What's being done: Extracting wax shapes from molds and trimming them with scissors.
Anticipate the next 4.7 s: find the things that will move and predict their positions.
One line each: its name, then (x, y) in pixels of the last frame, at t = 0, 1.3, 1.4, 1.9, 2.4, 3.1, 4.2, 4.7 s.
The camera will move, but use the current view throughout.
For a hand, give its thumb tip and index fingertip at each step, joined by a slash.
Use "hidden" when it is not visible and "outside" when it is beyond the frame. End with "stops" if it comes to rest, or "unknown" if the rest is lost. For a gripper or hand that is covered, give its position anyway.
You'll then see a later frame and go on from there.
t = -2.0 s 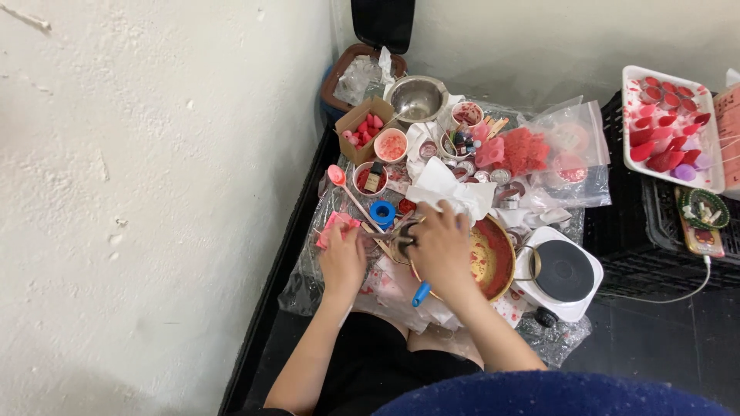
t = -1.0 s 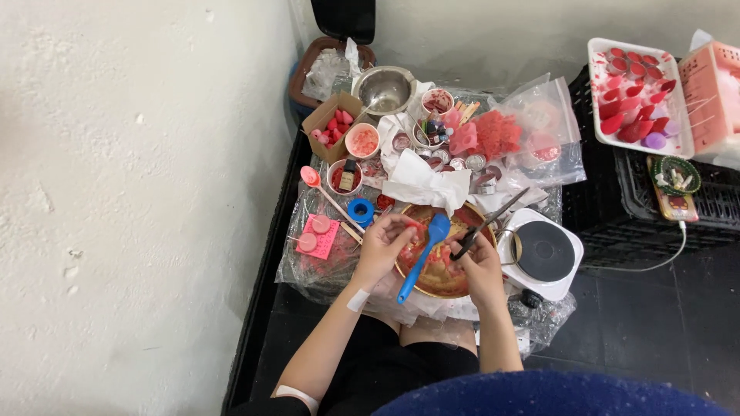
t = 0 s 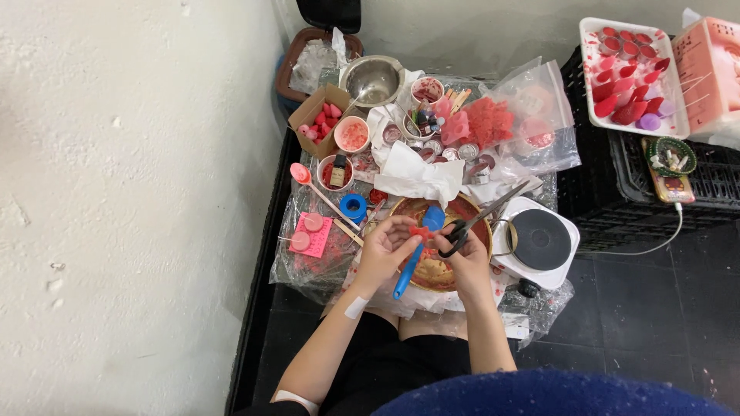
black-handled scissors: (474, 220) (482, 223) (478, 221) (471, 217) (470, 219) (457, 219) (468, 222) (467, 216)
flat red wax piece: (422, 233) hidden hidden (412, 239) (351, 239) (347, 257) stops
left hand: (416, 240)/(413, 222) (403, 230)/(409, 220) (407, 233)/(420, 233) (424, 239)/(426, 234) (367, 231)/(362, 226) (422, 246)/(427, 229) (422, 232)/(427, 233) (376, 201)/(372, 198)
right hand: (441, 238)/(444, 232) (444, 238)/(450, 232) (443, 239)/(447, 232) (437, 240)/(442, 235) (436, 239)/(441, 231) (433, 244)/(435, 236) (438, 242)/(444, 235) (459, 240)/(459, 235)

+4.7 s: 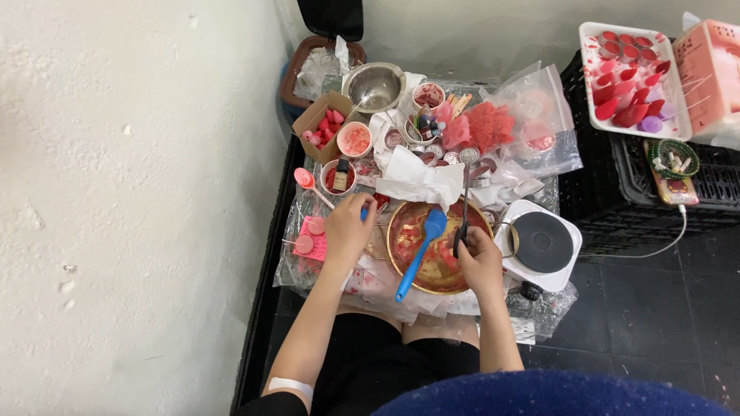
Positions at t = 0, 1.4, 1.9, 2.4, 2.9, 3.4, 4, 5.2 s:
black-handled scissors: (465, 217) (467, 240) (456, 240) (458, 224) (468, 224) (464, 222) stops
left hand: (374, 204)/(370, 201) (405, 229)/(412, 221) (414, 228)/(414, 215) (423, 246)/(420, 240) (429, 247)/(427, 239) (422, 239)/(429, 231) (424, 242)/(429, 237) (425, 250)/(421, 240)
right hand: (457, 242)/(457, 237) (462, 257)/(457, 263) (455, 261)/(449, 270) (431, 242)/(440, 235) (437, 241)/(445, 235) (436, 243)/(445, 237) stops

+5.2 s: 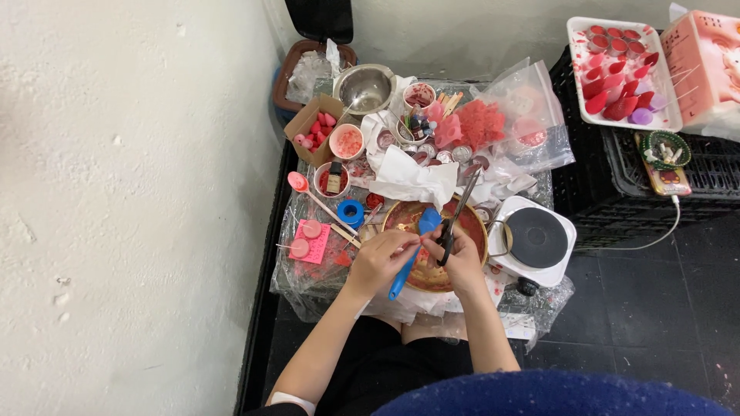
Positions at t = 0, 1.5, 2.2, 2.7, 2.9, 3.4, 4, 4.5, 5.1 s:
black-handled scissors: (454, 218) (458, 221) (454, 225) (448, 225) (448, 223) (440, 228) (465, 226) (466, 225) (460, 231)
flat red wax piece: (342, 259) (342, 259) (342, 259) (341, 259) (343, 260) (375, 237) (419, 237) stops
left hand: (417, 247)/(413, 237) (411, 236)/(413, 230) (359, 203)/(362, 195) (342, 266)/(343, 248) (342, 265)/(340, 252) (380, 245)/(378, 235) (415, 244)/(419, 232) (402, 243)/(406, 236) (411, 246)/(411, 240)
right hand: (427, 242)/(435, 235) (430, 240)/(438, 232) (445, 243)/(439, 241) (441, 243)/(437, 241) (438, 241)/(434, 242) (414, 254)/(417, 248) (427, 240)/(435, 234) (429, 239)/(437, 234) (423, 246)/(431, 238)

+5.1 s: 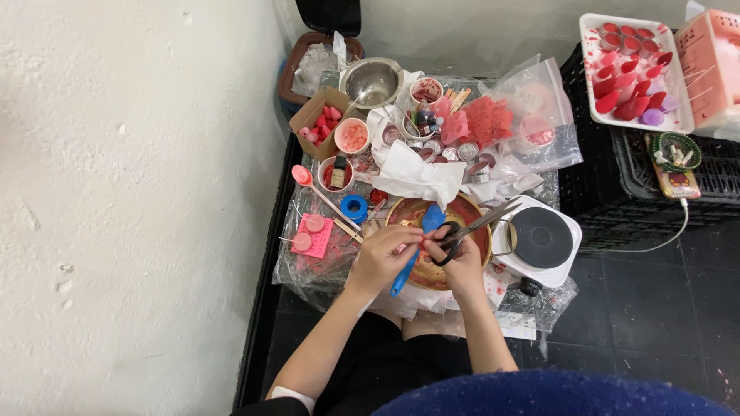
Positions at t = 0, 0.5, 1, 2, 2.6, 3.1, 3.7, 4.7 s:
black-handled scissors: (467, 230) (469, 230) (472, 230) (484, 229) (441, 260) (434, 265) (435, 263) (438, 268)
flat red wax piece: (425, 237) (427, 237) (428, 237) (433, 234) (415, 216) stops
left hand: (418, 243)/(418, 238) (419, 245)/(422, 235) (422, 242)/(420, 228) (423, 241)/(425, 236) (408, 219)/(407, 214) (408, 217)/(407, 212) (411, 213)/(416, 206) (413, 217)/(420, 211)
right hand: (429, 244)/(437, 236) (431, 245)/(439, 237) (433, 244)/(442, 235) (442, 243)/(453, 233) (443, 288)/(444, 296) (438, 289)/(439, 302) (439, 285)/(441, 302) (444, 293)/(444, 305)

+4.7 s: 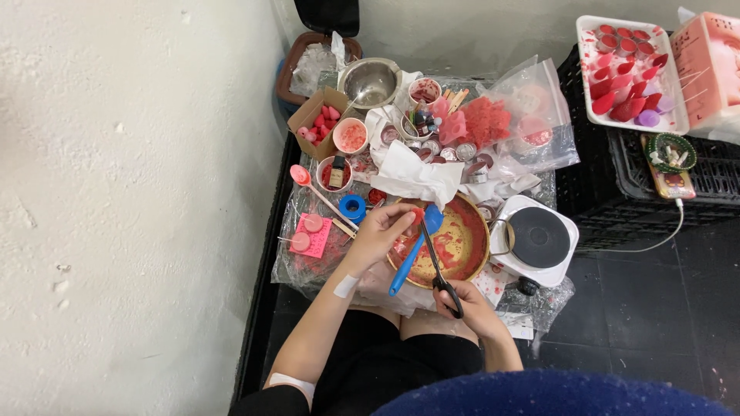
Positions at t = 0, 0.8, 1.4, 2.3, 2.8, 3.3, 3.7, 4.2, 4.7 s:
black-handled scissors: (436, 268) (438, 275) (436, 271) (440, 273) (439, 270) (450, 263) (454, 262) stops
left hand: (411, 217)/(418, 211) (414, 219)/(418, 217) (410, 224)/(410, 213) (413, 224)/(410, 208) (412, 224)/(410, 207) (360, 205)/(356, 190) (372, 194)/(370, 177) (373, 207)/(375, 194) (371, 190)/(374, 166)
right hand: (441, 292)/(442, 305) (442, 298)/(445, 308) (439, 295)/(441, 305) (443, 296)/(443, 306) (441, 295)/(442, 305) (448, 284)/(450, 298) (450, 284)/(450, 296) (452, 281)/(449, 295) (457, 292)/(445, 284)

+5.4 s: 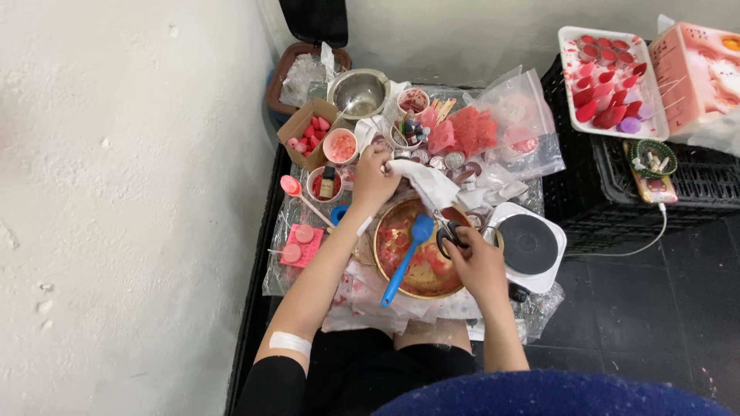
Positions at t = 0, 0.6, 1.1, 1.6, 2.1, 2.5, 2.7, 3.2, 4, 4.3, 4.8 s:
black-handled scissors: (443, 224) (429, 189) (408, 185) stops
blue silicone spatula: (408, 257) (408, 257) (408, 257) (408, 257) (408, 257) (408, 257) (408, 257) (401, 270) (470, 240) (485, 238) (463, 228)
white paper tissue: (423, 183) (366, 130) (336, 123) (303, 213) (326, 260) (327, 268) (307, 287) stops
left hand: (401, 168)/(392, 161) (346, 132)/(345, 122) (341, 161)/(332, 153) (339, 237)/(337, 230) (353, 263)/(349, 242) (343, 252)/(347, 240) (343, 248)/(346, 240) (369, 263)/(373, 254) (379, 253)/(367, 229) (376, 254)/(376, 218) (379, 260)/(370, 225)
right hand: (445, 245)/(458, 231) (433, 213)/(444, 203) (417, 200)/(421, 181) (388, 217)/(380, 211) (365, 245)/(353, 242) (364, 249)/(350, 240) (379, 234)/(374, 221) (412, 277)/(396, 263) (458, 233)/(464, 231) (470, 234)/(477, 234) (447, 218)/(456, 225)

